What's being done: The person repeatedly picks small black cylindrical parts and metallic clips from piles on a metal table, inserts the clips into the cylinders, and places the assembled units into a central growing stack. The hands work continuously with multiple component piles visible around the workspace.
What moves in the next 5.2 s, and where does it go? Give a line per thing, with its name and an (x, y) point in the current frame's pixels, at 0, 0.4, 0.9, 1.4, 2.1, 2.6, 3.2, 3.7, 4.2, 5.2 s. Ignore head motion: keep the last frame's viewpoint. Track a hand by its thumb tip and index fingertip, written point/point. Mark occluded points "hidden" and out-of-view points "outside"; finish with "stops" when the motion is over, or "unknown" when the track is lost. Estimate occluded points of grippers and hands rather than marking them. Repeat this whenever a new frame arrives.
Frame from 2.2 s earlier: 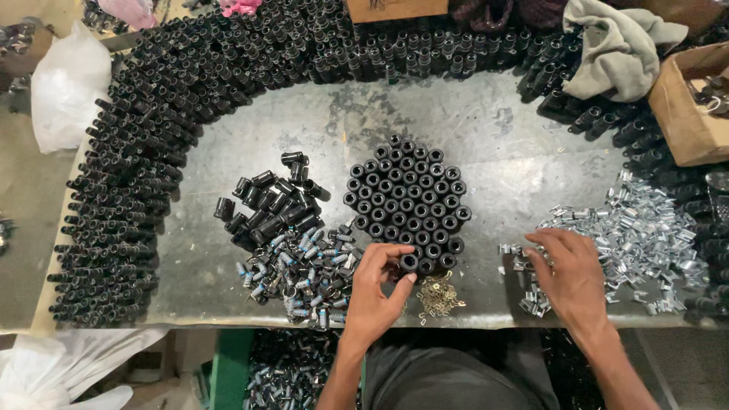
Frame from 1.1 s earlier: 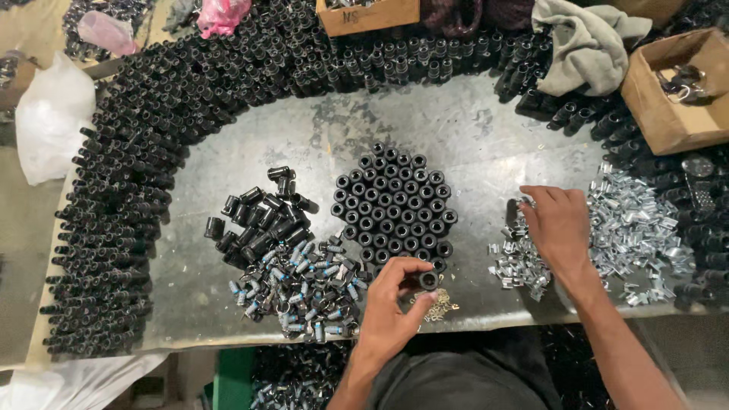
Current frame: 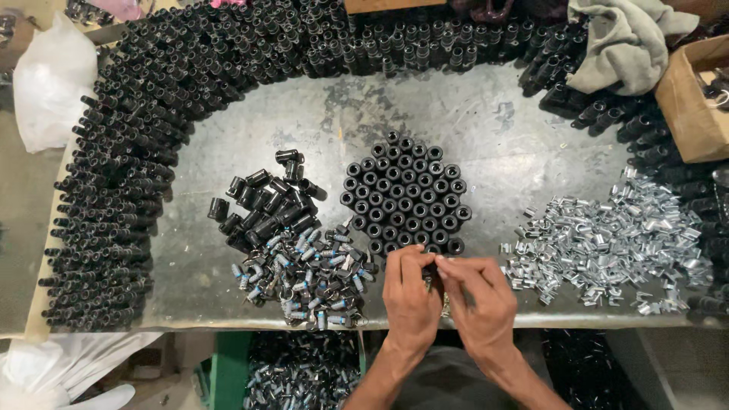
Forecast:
black plastic cylinder: (429, 271) (350, 152) (351, 170) stops
black plastic cylinder: (287, 156) (287, 156) (292, 154) (377, 218) (413, 259) (335, 150) (353, 156) stops
black plastic cylinder: hidden hidden hidden (296, 171) (296, 171) (296, 171) (304, 158) (423, 258) (408, 245) (370, 139)
small silver metal clip: hidden hidden hidden (473, 246) (420, 256) hidden hidden hidden hidden hidden
small silver metal clip: hidden hidden hidden hidden hidden hidden (506, 241) (436, 260) hidden hidden
left hand: (434, 265)/(425, 254) (360, 158)/(351, 140) (291, 144)/(297, 129) (379, 239)/(380, 208) (419, 264)/(412, 247) (348, 153)/(338, 138) (313, 163)/(301, 153) (422, 265)/(419, 241) (411, 254)/(412, 229) (327, 200)/(325, 177)
right hand: (444, 273)/(444, 258) (524, 215)/(531, 204) (524, 217)/(528, 214) (482, 253)/(476, 240) (430, 271)/(427, 255) (499, 251)/(503, 240) (516, 247)/(508, 234) (448, 267)/(443, 252) (456, 275)/(456, 242) (523, 231)/(518, 219)

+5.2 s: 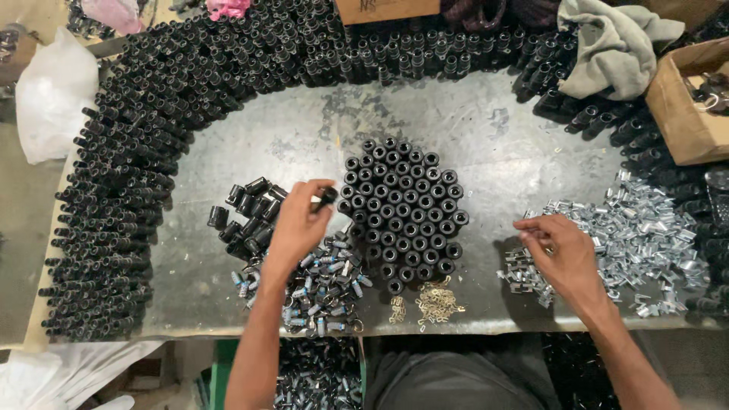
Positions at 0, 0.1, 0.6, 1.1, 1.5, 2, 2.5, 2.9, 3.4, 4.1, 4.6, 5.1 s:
black plastic cylinder: (323, 198) (361, 217) (417, 258) (346, 159) (358, 150) (358, 150) (358, 150) (358, 150) (358, 150) hidden hidden hidden
black plastic cylinder: hidden hidden hidden hidden hidden (333, 212) (409, 245) (423, 253) (420, 272) (333, 188) stops
black plastic cylinder: hidden hidden hidden hidden hidden hidden hidden hidden hidden (300, 216) (383, 257) (405, 279)
small silver metal clip: (521, 231) (495, 237) (427, 254) hidden hidden hidden hidden hidden hidden hidden hidden hidden
small silver metal clip: hidden hidden hidden hidden hidden (524, 210) (506, 213) (485, 234) (426, 268) hidden hidden hidden
small silver metal clip: hidden hidden hidden hidden hidden hidden hidden hidden hidden (510, 219) (472, 256) (416, 280)
left hand: (327, 207)/(325, 184) (364, 232)/(357, 208) (415, 265)/(414, 242) (353, 165)/(346, 148) (320, 153)/(325, 144) (341, 223)/(336, 200) (405, 258)/(399, 233) (417, 263)/(419, 237) (416, 292)/(423, 264) (305, 219)/(304, 205) (381, 275)/(380, 250) (406, 283)/(401, 264)
right hand: (522, 235)/(517, 223) (503, 243)/(495, 232) (433, 259)/(431, 248) (512, 222)/(518, 205) (521, 222)/(522, 214) (527, 213)/(525, 204) (508, 214)/(509, 206) (488, 240)/(485, 228) (430, 298)/(423, 274) (503, 226)/(506, 213) (478, 265)/(474, 253) (424, 284)/(421, 273)

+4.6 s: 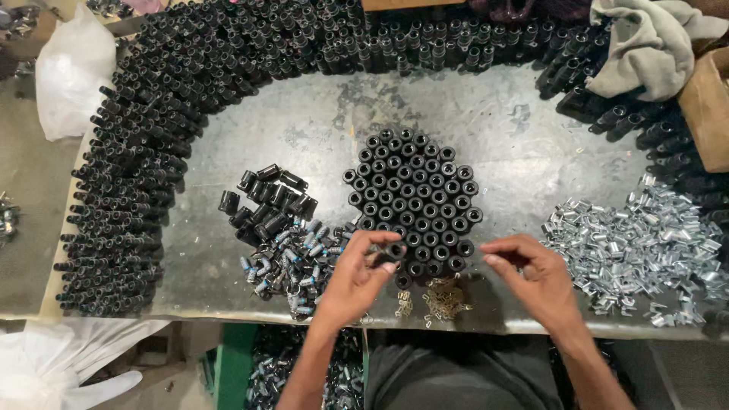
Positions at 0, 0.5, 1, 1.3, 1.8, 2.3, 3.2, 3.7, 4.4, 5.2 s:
black plastic cylinder: (394, 251) (415, 274) (421, 278) (373, 225) (352, 165) (352, 165) (352, 165) (352, 165) (352, 165) hidden
black plastic cylinder: hidden hidden hidden hidden hidden (379, 246) (436, 279) (490, 215) (462, 160) (462, 160)
black plastic cylinder: (293, 181) (293, 181) (293, 181) (293, 181) (293, 181) (293, 181) (293, 181) (293, 181) (315, 184) (450, 269)
small silver metal clip: (484, 254) (427, 275) hidden hidden hidden hidden hidden hidden hidden hidden
small silver metal clip: hidden hidden hidden hidden hidden (543, 228) (446, 275) hidden hidden hidden
left hand: (391, 268)/(392, 243) (416, 278)/(412, 259) (424, 280)/(415, 267) (379, 233)/(364, 218) (322, 178)/(310, 172) (373, 251)/(377, 222) (434, 282)/(429, 267) (430, 257)/(412, 228) (314, 188)/(303, 172) (443, 275)/(434, 257)
right hand: (491, 263)/(487, 251) (435, 280)/(432, 269) (435, 282)/(433, 267) (467, 280)/(470, 246) (528, 247)/(524, 235) (543, 230)/(546, 224) (452, 280)/(447, 266) (479, 224)/(485, 201) (535, 249)/(537, 236) (486, 270)/(481, 258)

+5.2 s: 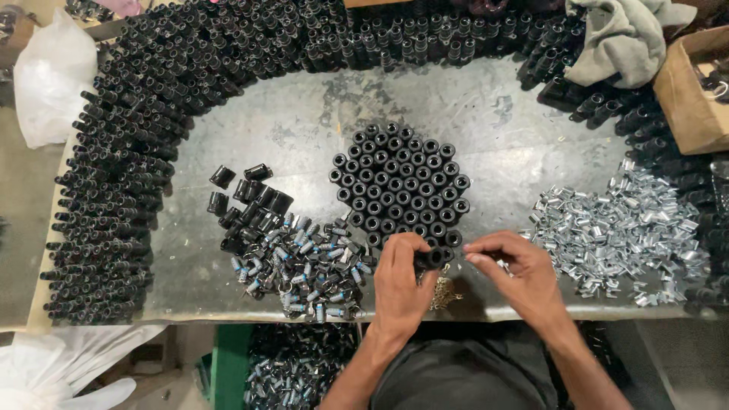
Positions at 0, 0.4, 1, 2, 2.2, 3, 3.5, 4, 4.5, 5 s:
black plastic cylinder: (437, 257) (433, 276) (445, 152) (445, 152) (445, 152) hidden hidden hidden hidden hidden
black plastic cylinder: (257, 172) (257, 172) (257, 172) (382, 265) (403, 274) (436, 304) (469, 195) stops
black plastic cylinder: hidden hidden hidden hidden hidden (276, 209) (276, 209) (284, 196) (390, 274) (420, 283)
small silver metal clip: (467, 253) (440, 265) hidden hidden hidden hidden hidden hidden hidden hidden
small silver metal clip: hidden hidden hidden (523, 219) (517, 211) (444, 304) hidden hidden hidden hidden
small silver metal clip: hidden hidden hidden hidden hidden hidden hidden (499, 220) (462, 250) (434, 274)
left hand: (432, 264)/(422, 246) (437, 284)/(427, 264) (403, 312)/(388, 291) (383, 275)/(379, 248) (406, 279)/(396, 259) (443, 318)/(433, 275) (361, 289)/(360, 273) (294, 198)/(287, 183) (397, 274)/(390, 252) (417, 291)/(424, 263)
right hand: (474, 258)/(469, 247) (443, 293)/(445, 267) (484, 240)/(488, 217) (522, 219)/(525, 207) (519, 214)/(519, 200) (447, 316)/(451, 294) (493, 204)/(494, 189) (501, 225)/(499, 215) (468, 251)/(468, 243) (444, 281)/(439, 268)

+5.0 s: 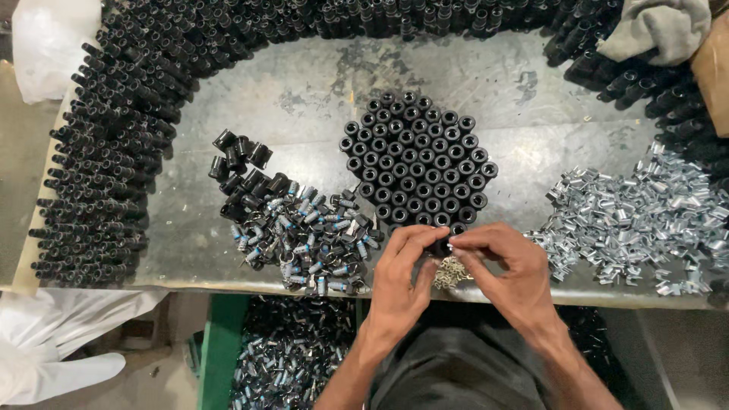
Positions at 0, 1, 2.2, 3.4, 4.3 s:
black plastic cylinder: (442, 246) (439, 273) hidden hidden hidden
black plastic cylinder: hidden hidden (252, 143) (399, 230) (337, 125)
left hand: (433, 262)/(443, 231) (442, 290)/(455, 267) (265, 152)/(261, 139) (386, 244)/(402, 204) (334, 132)/(342, 108)
right hand: (461, 254)/(457, 239) (459, 287)/(455, 272) (542, 205)/(546, 194) (415, 233)/(407, 218) (541, 213)/(548, 201)

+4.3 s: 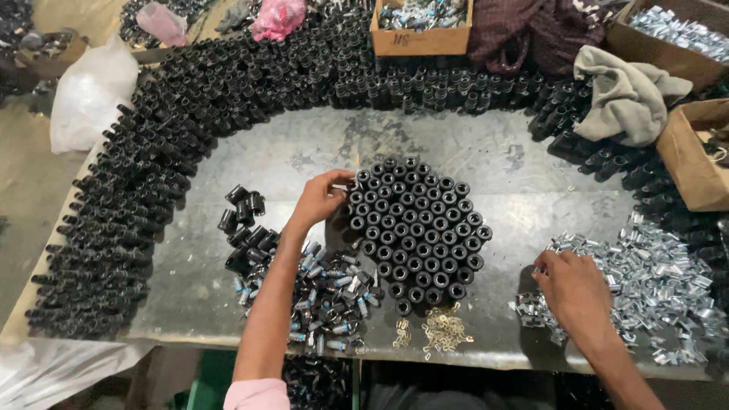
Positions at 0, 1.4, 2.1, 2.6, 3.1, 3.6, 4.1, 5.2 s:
black plastic cylinder: hidden (413, 276) (441, 299) (468, 249) hidden hidden hidden hidden
black plastic cylinder: hidden (307, 219) (307, 219) (307, 219) (307, 219) (318, 223) (421, 299) (496, 202)
small silver metal clip: hidden (484, 288) (453, 299) hidden hidden hidden hidden hidden
left hand: (342, 193)/(350, 172) (420, 289)/(412, 263) (440, 310)/(455, 286) (435, 316)/(425, 286) (325, 262)/(330, 250) (325, 235)/(317, 210) (426, 313)/(427, 284) (433, 322)/(415, 288)
right hand: (536, 275)/(542, 265) (491, 296)/(486, 281) (473, 320)/(458, 302) (477, 259)/(479, 234) (484, 177)/(487, 171) (545, 254)/(547, 243) (531, 247)/(530, 239) (494, 205)/(502, 191)

